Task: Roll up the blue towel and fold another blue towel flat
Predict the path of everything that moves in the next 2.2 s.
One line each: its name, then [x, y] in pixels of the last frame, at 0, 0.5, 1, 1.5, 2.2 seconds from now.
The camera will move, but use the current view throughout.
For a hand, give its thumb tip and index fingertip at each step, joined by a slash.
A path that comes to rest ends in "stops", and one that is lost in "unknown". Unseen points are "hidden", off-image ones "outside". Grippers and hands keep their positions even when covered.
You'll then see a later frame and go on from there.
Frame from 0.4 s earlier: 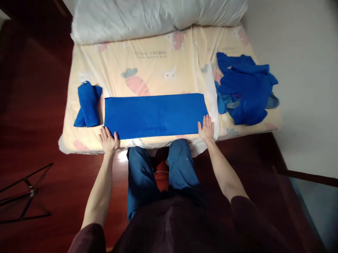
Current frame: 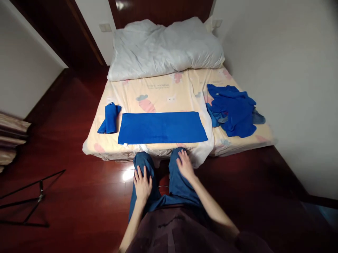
left hand: [150, 176]/[145, 165] [148, 180]/[146, 169] [153, 181]/[152, 170] [155, 182]/[155, 170] [158, 181]/[158, 169]
right hand: [180, 157]/[181, 150] [160, 169]/[157, 168] [164, 151]/[162, 149] [164, 144]/[159, 142] [164, 140]/[159, 136]

